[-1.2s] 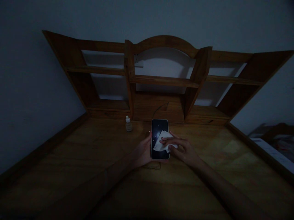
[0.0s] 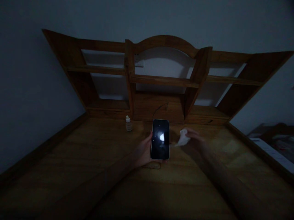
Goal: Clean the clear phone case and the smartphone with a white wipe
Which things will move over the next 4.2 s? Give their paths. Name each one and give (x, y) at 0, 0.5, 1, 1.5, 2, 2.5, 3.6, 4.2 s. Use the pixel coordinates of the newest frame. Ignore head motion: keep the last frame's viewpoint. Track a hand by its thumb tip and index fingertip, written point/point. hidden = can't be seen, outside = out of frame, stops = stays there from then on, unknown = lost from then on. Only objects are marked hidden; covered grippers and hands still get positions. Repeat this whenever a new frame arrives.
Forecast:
white wipe: (172, 140) (174, 129) (165, 132) (166, 135) (171, 140) (173, 137) (172, 140) (172, 140)

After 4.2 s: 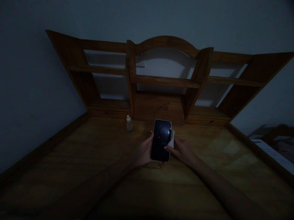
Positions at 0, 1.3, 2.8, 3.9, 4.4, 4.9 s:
white wipe: (172, 140) (172, 132) (166, 151) (171, 129) (170, 131) (166, 139)
right hand: (165, 147)/(166, 140) (174, 141)/(169, 130) (171, 152)/(165, 159) (175, 140)/(169, 128) (174, 142)/(168, 130) (173, 148)/(164, 144)

